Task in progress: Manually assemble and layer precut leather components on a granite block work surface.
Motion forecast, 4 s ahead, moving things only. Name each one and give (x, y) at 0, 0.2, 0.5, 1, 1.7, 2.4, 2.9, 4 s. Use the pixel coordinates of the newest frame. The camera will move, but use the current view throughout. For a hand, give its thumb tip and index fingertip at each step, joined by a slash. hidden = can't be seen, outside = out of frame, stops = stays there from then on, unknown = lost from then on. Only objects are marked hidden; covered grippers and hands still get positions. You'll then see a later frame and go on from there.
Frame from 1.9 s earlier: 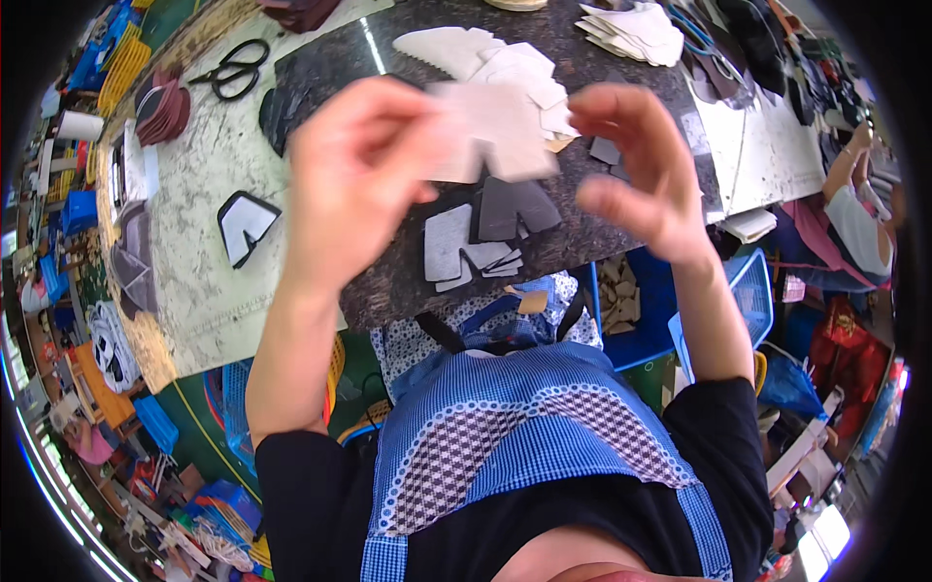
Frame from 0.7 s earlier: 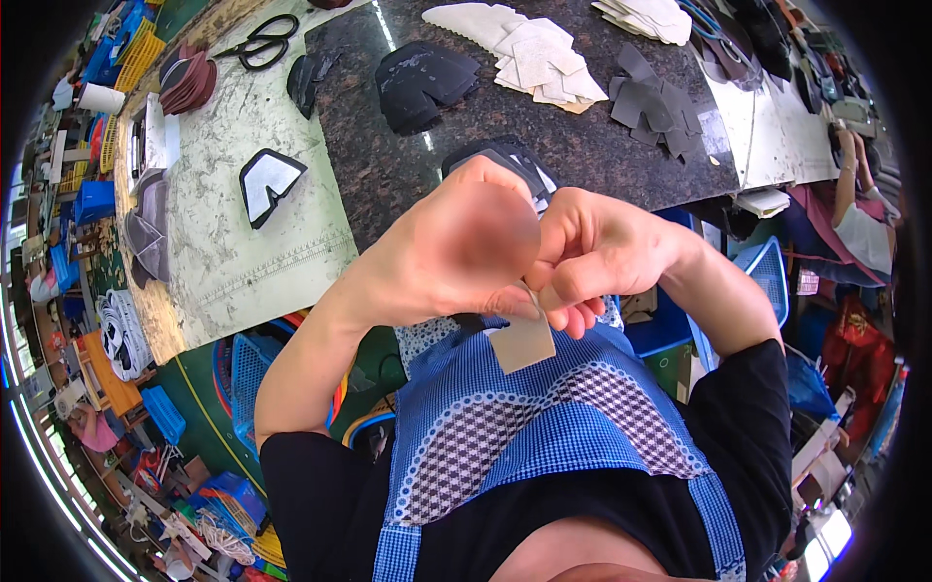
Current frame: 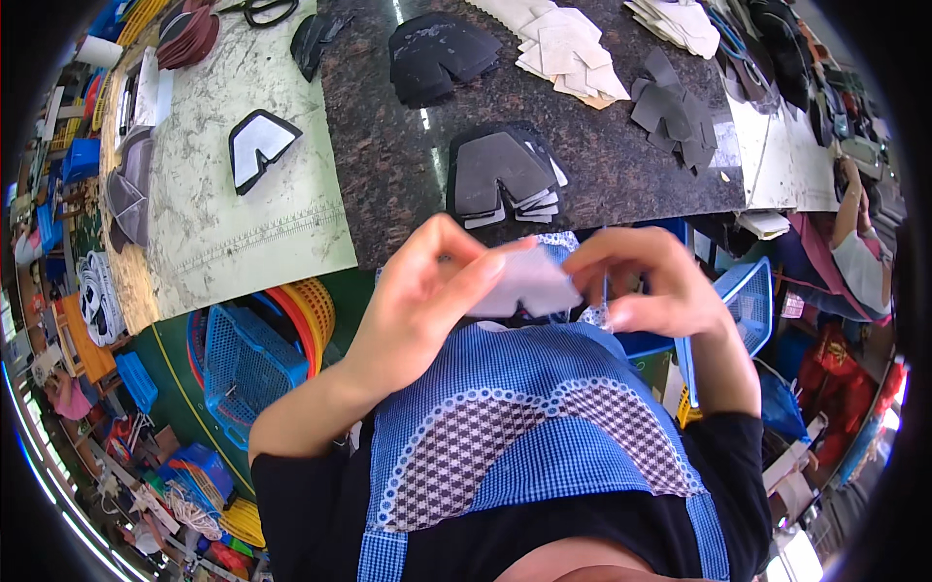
white notched adhesive piece: (521, 282) (506, 176) (500, 167) (500, 178) hidden hidden hidden hidden
black leather piece: (441, 54) (441, 54) (441, 54) (437, 56) (466, 94) (501, 148) (501, 148) hidden
grey notched piece: hidden hidden hidden hidden hidden (611, 226) (499, 185) (502, 176)
left hand: (483, 262)/(466, 263) (488, 190)/(467, 161) (488, 176)/(468, 152) (428, 148)/(411, 133) (601, 158)/(607, 126) (591, 237)/(587, 221) (479, 185)/(463, 211) (561, 96)/(555, 60)
right hand: (602, 283)/(604, 278) (535, 182)/(565, 220) (521, 172)/(567, 201) (461, 59)/(462, 47) (687, 121)/(706, 97) (630, 238)/(621, 226) (529, 175)/(556, 191) (652, 22)/(654, 13)

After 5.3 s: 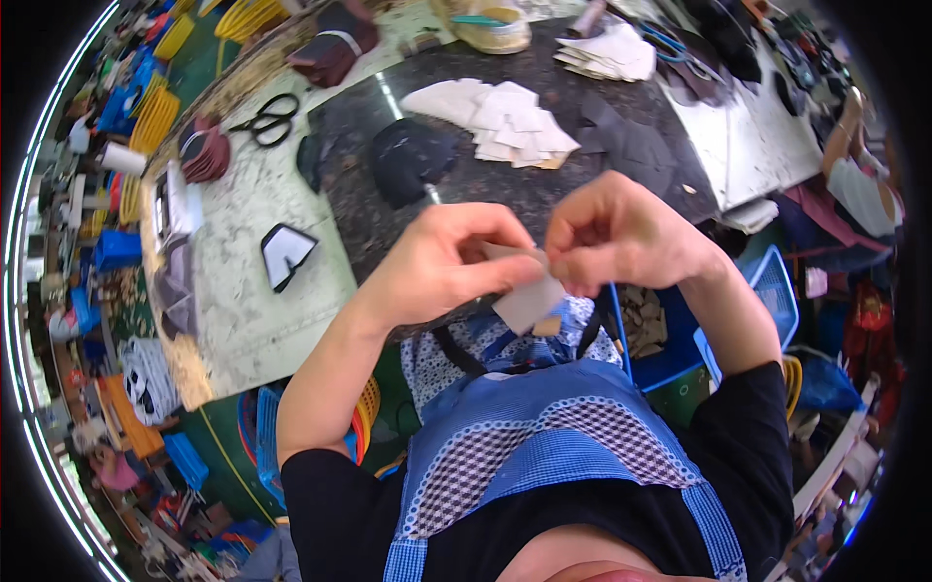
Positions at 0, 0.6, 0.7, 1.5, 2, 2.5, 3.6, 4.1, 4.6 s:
white notched adhesive piece: (527, 291) (563, 387) (487, 406) (471, 254) (476, 255) hidden hidden hidden hidden
tan backing paper: hidden (631, 303) (657, 280) hidden hidden hidden hidden hidden hidden
black leather piece: (411, 157) (411, 157) (411, 157) (411, 157) (407, 159) (464, 244) hidden (471, 231) (471, 231)
grey notched piece: hidden hidden hidden hidden hidden hidden (654, 172) (597, 300) (482, 259)
left hand: (537, 274)/(533, 252) (531, 427)/(544, 430) (482, 436)/(467, 432) (469, 261)/(449, 242) (424, 237)/(406, 234) (406, 189)/(399, 177) (617, 226)/(628, 174) (576, 310)/(573, 283) (460, 268)/(454, 288)
right hand: (562, 269)/(560, 274) (634, 270)/(629, 294) (662, 281)/(665, 305) (497, 252)/(538, 264) (433, 158)/(426, 149) (507, 231)/(488, 216) (666, 151)/(670, 138) (609, 281)/(615, 259) (494, 243)/(514, 250)

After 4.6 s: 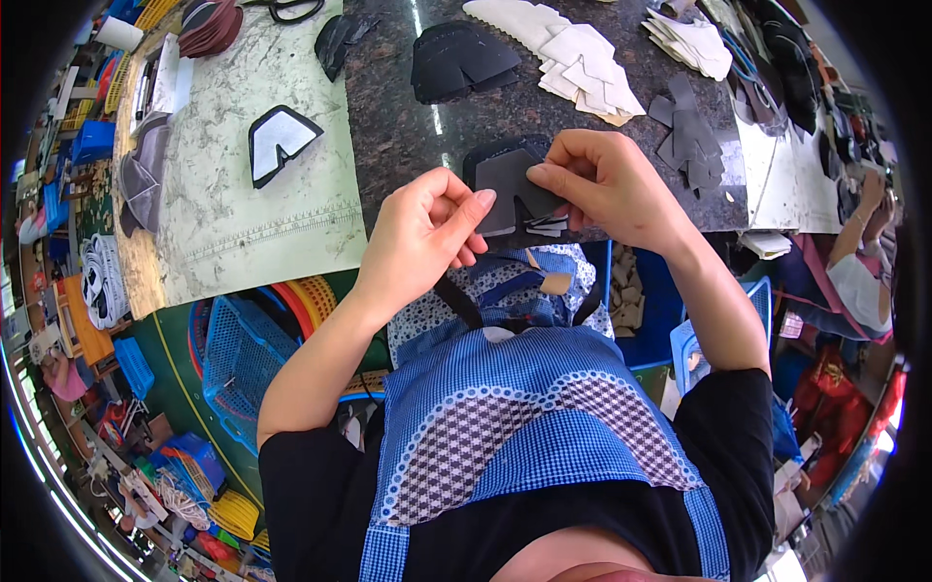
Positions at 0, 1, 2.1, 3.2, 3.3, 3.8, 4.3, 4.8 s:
white notched adhesive piece: hidden (605, 12) (641, 293) (517, 178) (515, 178) (520, 181) hidden hidden
black leather piece: (462, 60) (462, 60) (462, 60) (462, 60) (462, 60) (457, 53) (513, 170) (513, 178)
left hand: (490, 192)/(474, 214) (583, 142)/(593, 100) (630, 267)/(679, 178) (504, 185)/(486, 156) (505, 190)/(484, 157) (461, 150)/(435, 123) (467, 85)/(461, 66) (649, 200)/(678, 160)
right hand: (537, 174)/(554, 189) (625, 25)/(629, 10) (646, 253)/(636, 272) (538, 179)/(566, 204) (534, 181)/(566, 204) (481, 63)/(488, 43) (565, 178)/(551, 150) (698, 130)/(705, 112)

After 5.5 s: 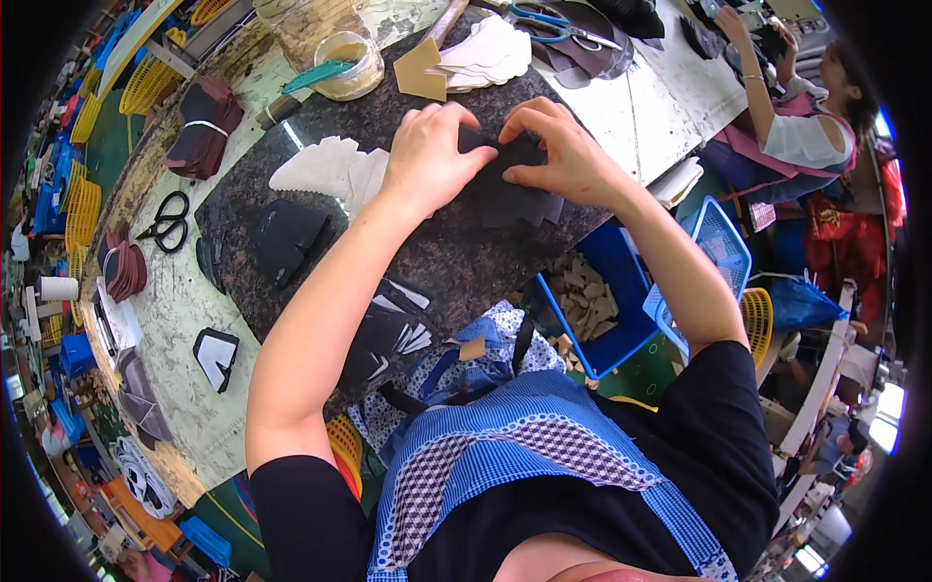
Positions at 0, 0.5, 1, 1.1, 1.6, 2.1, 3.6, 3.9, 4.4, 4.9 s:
grey notched piece: (478, 143) (495, 136) (512, 137) (511, 140) (425, 120) (411, 251) (381, 330) stops
pile of grey pieces: (517, 189) (521, 172) (535, 171) (538, 174) (560, 150) (535, 169) stops
white notched adhesive piece: hidden hidden hidden hidden hidden hidden (399, 176) (390, 176) (442, 86) (711, 22)
left hand: (486, 148)/(464, 113) (497, 130)/(494, 130) (509, 165)/(501, 112) (494, 173)/(501, 115) (413, 152)/(406, 97) (370, 279)/(368, 211) (443, 380)/(393, 298) (396, 245)/(370, 214) (411, 246)/(378, 207) (399, 249)/(378, 208)
right hand: (518, 174)/(510, 137) (523, 153)/(520, 130) (518, 186)/(538, 165) (522, 187)/(540, 170) (559, 164)/(573, 161) (452, 256)/(453, 234) (418, 174)/(421, 141) (411, 183)/(421, 145) (455, 92)/(463, 94) (741, 91)/(734, 71)

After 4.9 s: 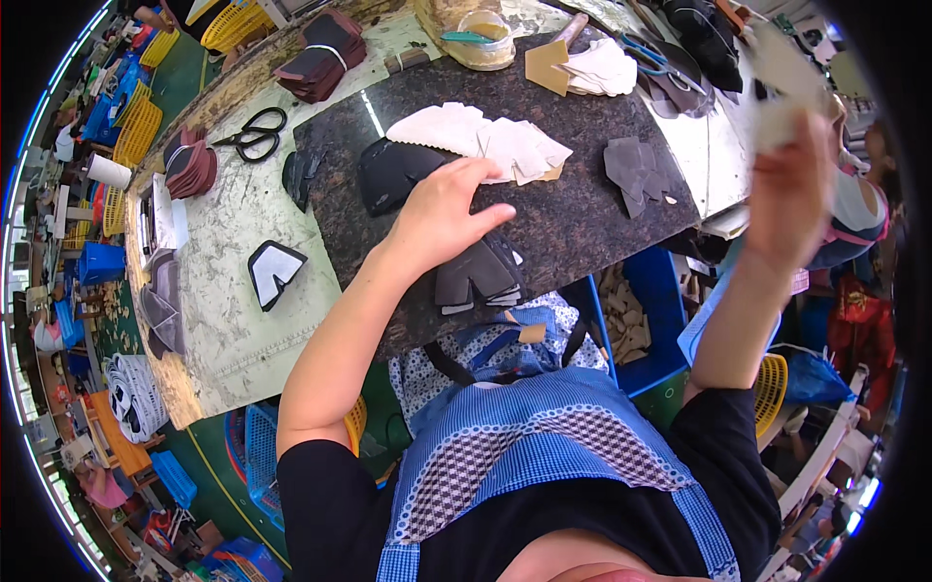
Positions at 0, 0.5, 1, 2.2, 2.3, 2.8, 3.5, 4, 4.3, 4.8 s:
white notched adhesive piece: (783, 80) (522, 263) (536, 346) (470, 290) (466, 272) (472, 271) (472, 271) hidden hidden hidden
black leather piece: (393, 172) (393, 172) (393, 172) (393, 172) (393, 172) (393, 172) (430, 87) (474, 253) stops
white piece with tan backing: (548, 67) (548, 67) (548, 67) (548, 67) (548, 67) (548, 67) (548, 68) (549, 68) (530, 70) (514, 132)
left hand: (500, 208)/(487, 168) (516, 248)/(508, 243) (524, 339)/(534, 266) (455, 301)/(436, 277) (456, 270)/(439, 253) (452, 270)/(408, 242) (397, 212)/(388, 193) (472, 303)/(458, 266) (419, 236)/(414, 218) (607, 272)/(619, 229)
right hand: (797, 131)/(794, 117) (540, 234)/(528, 235) (542, 331)/(548, 356) (493, 292)/(517, 305) (485, 272)/(512, 287) (479, 228)/(517, 219) (453, 84)/(450, 84) (564, 59)/(583, 31) (554, 99)/(548, 72) (616, 182)/(626, 167)

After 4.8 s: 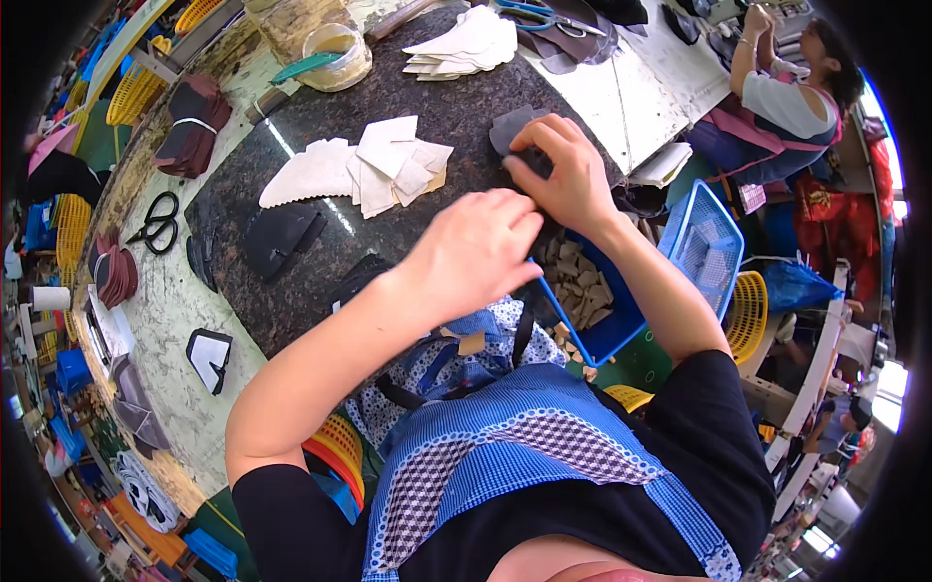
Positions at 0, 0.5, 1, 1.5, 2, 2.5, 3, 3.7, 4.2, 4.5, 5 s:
white piece with tan backing: (387, 145) (387, 145) (387, 145) (387, 145) (387, 145) (387, 145) (389, 141) (376, 270) (441, 397) (462, 430) (387, 357)
grey notched piece: (515, 131) (513, 141) (513, 150) (583, 117) (431, 428) (362, 328) stops
left hand: (527, 266)/(529, 216) (532, 249)/(558, 186) (522, 258)/(523, 204) (548, 232)/(519, 162) (424, 420)/(422, 417) (369, 318)/(357, 326) (401, 236)/(383, 203) (372, 253)/(371, 246) (438, 389)/(427, 339) (429, 461)/(440, 472) (377, 369)/(354, 348)
right hand: (517, 162)/(524, 142) (517, 155)/(521, 156) (522, 128)/(525, 133) (607, 108)/(604, 111) (462, 401)/(475, 398) (406, 301)/(425, 304) (396, 135)/(404, 99) (400, 237)/(390, 232) (455, 367)/(467, 388) (532, 292)/(526, 312) (418, 361)/(444, 359)

